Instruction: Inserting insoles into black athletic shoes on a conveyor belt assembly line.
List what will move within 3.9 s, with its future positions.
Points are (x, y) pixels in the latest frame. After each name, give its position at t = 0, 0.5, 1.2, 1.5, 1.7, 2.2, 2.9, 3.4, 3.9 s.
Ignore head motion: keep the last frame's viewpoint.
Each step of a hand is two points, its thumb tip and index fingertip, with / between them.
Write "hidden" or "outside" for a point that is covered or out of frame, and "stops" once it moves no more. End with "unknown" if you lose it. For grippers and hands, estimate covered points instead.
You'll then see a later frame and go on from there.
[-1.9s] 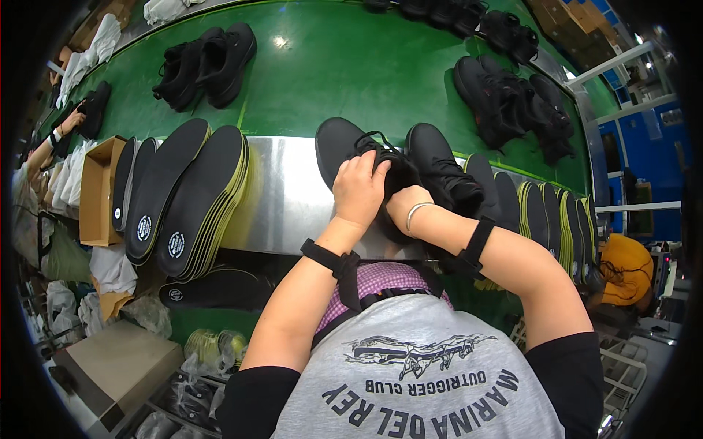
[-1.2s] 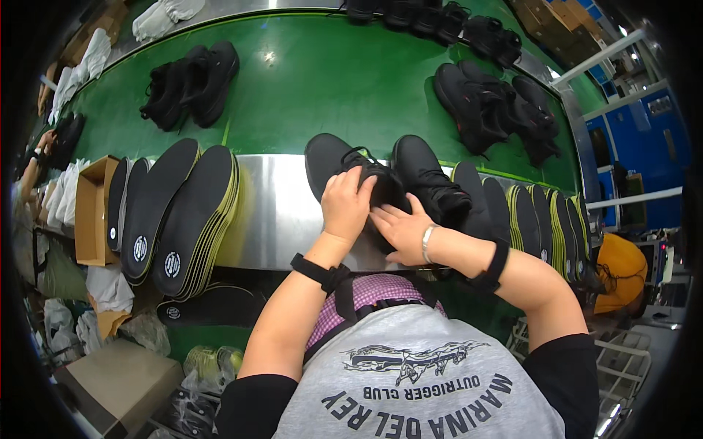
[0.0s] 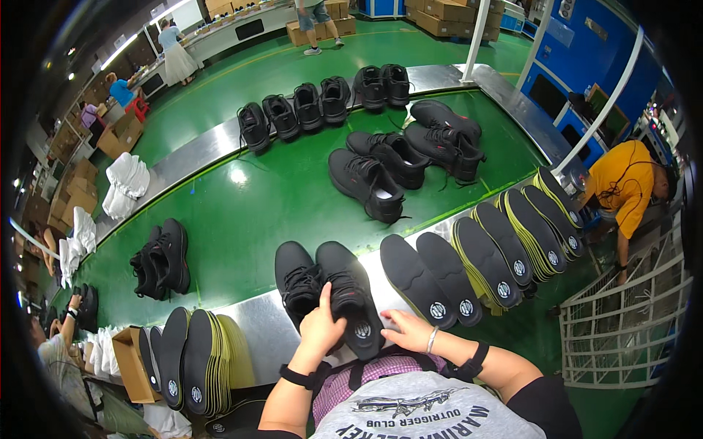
black athletic shoe: (298, 285) (218, 211) (208, 212) stops
black athletic shoe: (349, 296) (270, 224) (266, 198) stops
black athletic shoe: (366, 184) (366, 184) (366, 184) (350, 174) (345, 175) (344, 180) (334, 178) (324, 182) (339, 171)
black athletic shoe: (388, 157) (388, 157) (388, 157) (379, 159) (379, 167) (374, 172) (368, 174) (358, 194) (355, 196)
left hand: (341, 320)/(322, 283) (245, 233)/(232, 205) (402, 199)/(386, 166) (395, 191)/(392, 180) (376, 200)/(376, 191) (350, 241)/(346, 215) (380, 219)/(372, 202) (336, 243)/(341, 223) (368, 142)/(359, 130)
right hand: (385, 332)/(385, 312) (408, 314)/(406, 293) (413, 320)/(409, 302) (413, 320)/(409, 303) (412, 318)/(408, 301) (413, 321)/(411, 299) (416, 317)/(415, 292) (413, 315)/(412, 293) (411, 316)/(408, 297)

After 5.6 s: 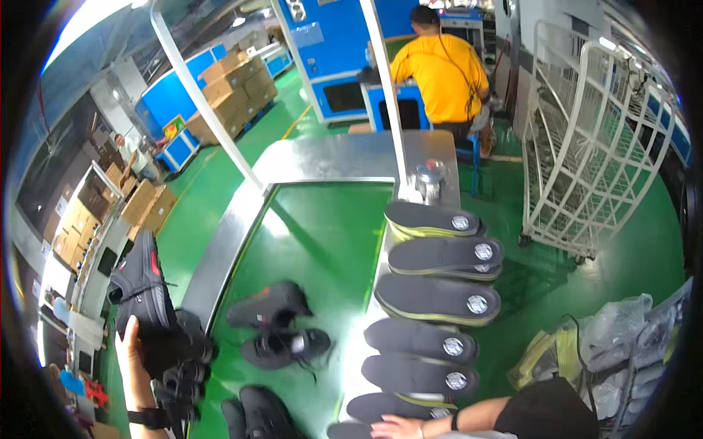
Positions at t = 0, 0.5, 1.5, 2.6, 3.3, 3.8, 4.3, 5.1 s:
pair of black athletic shoes: (146, 302) (209, 373) (521, 84) (376, 153) (376, 141) stops
left hand: (132, 319)/(132, 315) outside (514, 54)/(506, 61) (393, 122)/(385, 135) (508, 124)/(498, 127) (536, 354)/(523, 357) (539, 434)/outside outside
right hand: outside outside (568, 330)/(566, 325) (528, 206)/(528, 210) (522, 221)/(524, 225) (534, 269)/(532, 271) (543, 364)/(533, 370) outside

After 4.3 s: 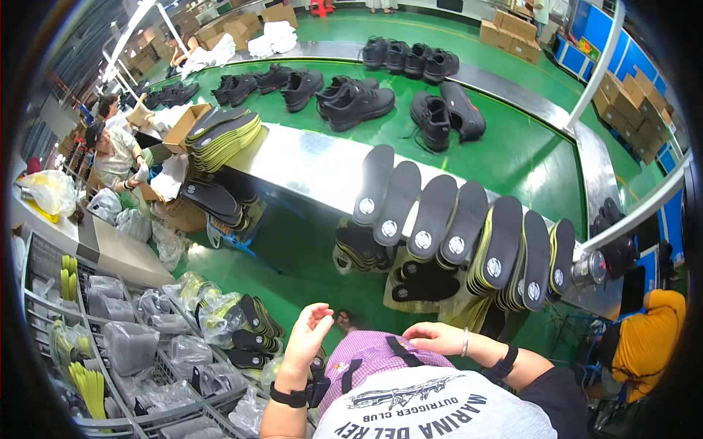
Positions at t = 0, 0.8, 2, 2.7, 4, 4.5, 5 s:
black athletic shoe: (346, 90) (346, 90) (346, 90) (344, 86) (403, 99) (312, 120) (301, 113)
black athletic shoe: (358, 108) (358, 108) (358, 108) (353, 110) (405, 119) (333, 147) (331, 147)
left hand: (331, 316)/(328, 305) (270, 190)/(274, 188) (264, 85)/(263, 79) (328, 105)/(327, 99) (399, 105)/(395, 110) (313, 149)/(310, 145) (312, 157)/(321, 130)
right hand: (411, 343)/(404, 336) (325, 250)/(329, 248) (319, 214)/(333, 201) (316, 204)/(329, 190) (317, 220)/(328, 200) (325, 160)/(349, 156) (328, 168)/(339, 142)

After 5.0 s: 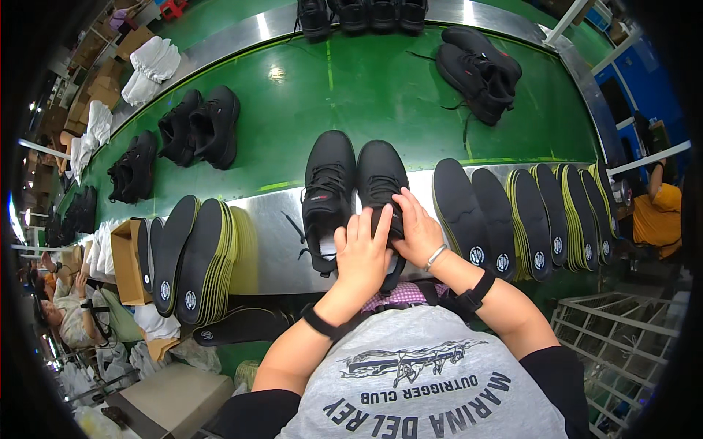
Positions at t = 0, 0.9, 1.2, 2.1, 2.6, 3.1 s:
black athletic shoe: (381, 203) (397, 215) (399, 218) (398, 220) (399, 220) (403, 216)
left hand: (381, 242)/(384, 204) (384, 200)/(381, 183) (390, 198)/(385, 183) (390, 208)/(387, 186) (392, 207)/(389, 185) (393, 301)/(405, 278)
right hand: (398, 236)/(398, 195) (405, 203)/(405, 190) (404, 190)/(402, 197) (403, 195)/(400, 202) (406, 194)/(402, 201) (428, 220)/(418, 200)

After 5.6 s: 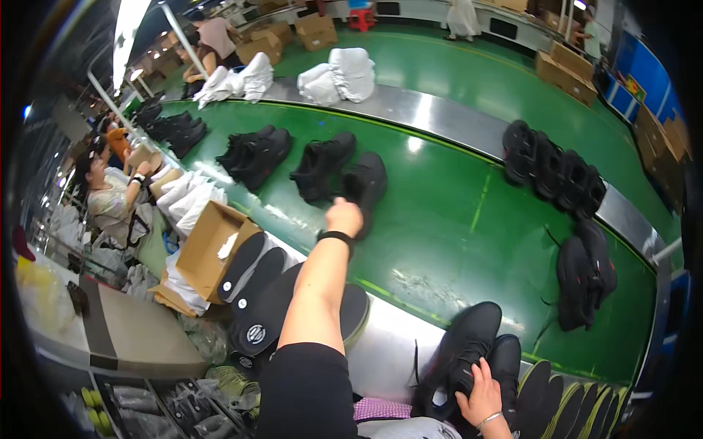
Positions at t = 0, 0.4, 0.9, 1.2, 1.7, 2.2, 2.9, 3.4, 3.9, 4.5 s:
black athletic shoe: (364, 189) (419, 245) (422, 256) (445, 261) (454, 264) (456, 271) (452, 269) (403, 185) (406, 204) (406, 204)
black athletic shoe: (459, 357) (461, 357) (463, 362) (468, 358) (468, 358) (468, 358) (468, 358) (468, 358) (486, 336) (477, 349)
pair of black athletic shoes: (584, 274) (584, 274) (584, 274) (584, 274) (584, 274) (584, 274) (584, 274) (565, 267) (557, 259) (549, 260)
left hand: (346, 214)/(343, 211) (449, 284)/(440, 280) (426, 238)/(422, 227) (443, 238)/(442, 231) (461, 243)/(455, 227) (456, 256)/(455, 236) (454, 254)/(456, 238) (452, 207)/(458, 205) (481, 353)/(484, 328) (472, 354)/(473, 328)
right hand: (458, 398)/(475, 366) (456, 389)/(472, 357) (456, 393)/(472, 361) (485, 382)/(486, 357) (462, 243)/(467, 237) (462, 247)/(463, 249) (458, 249)/(460, 247) (588, 273)/(597, 262) (582, 270)/(591, 262) (557, 288)/(567, 279)

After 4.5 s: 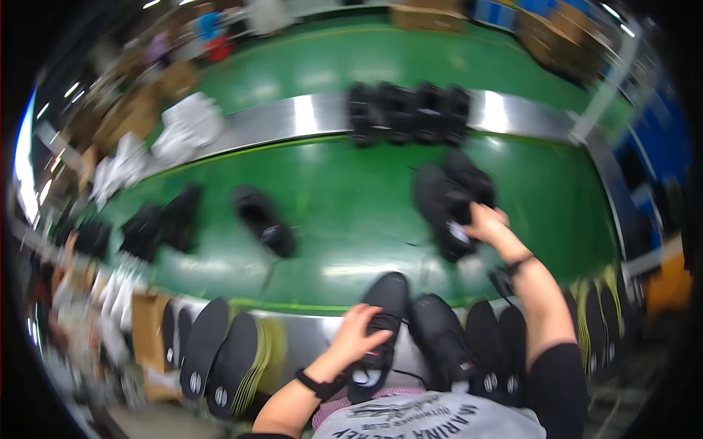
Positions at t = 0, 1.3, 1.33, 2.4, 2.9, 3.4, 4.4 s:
black athletic shoe: (377, 333) (388, 340) (389, 341) (424, 355) stops
pair of black athletic shoes: (454, 203) (564, 237) stops
black insole with yellow edge: (484, 346) (484, 346) (487, 348) (470, 335) (480, 349) (478, 348) (488, 344)
left hand: (389, 334)/(380, 309) (372, 361)/(356, 320) (374, 364)/(357, 323) (432, 389)/(433, 381) outside/(484, 427) unknown
right hand: (468, 229)/(478, 215) (496, 378)/(508, 359) (485, 387)/(502, 365) (464, 383)/(481, 359) (489, 393)/(501, 376) (492, 392)/(505, 374) (501, 398)/(520, 376)

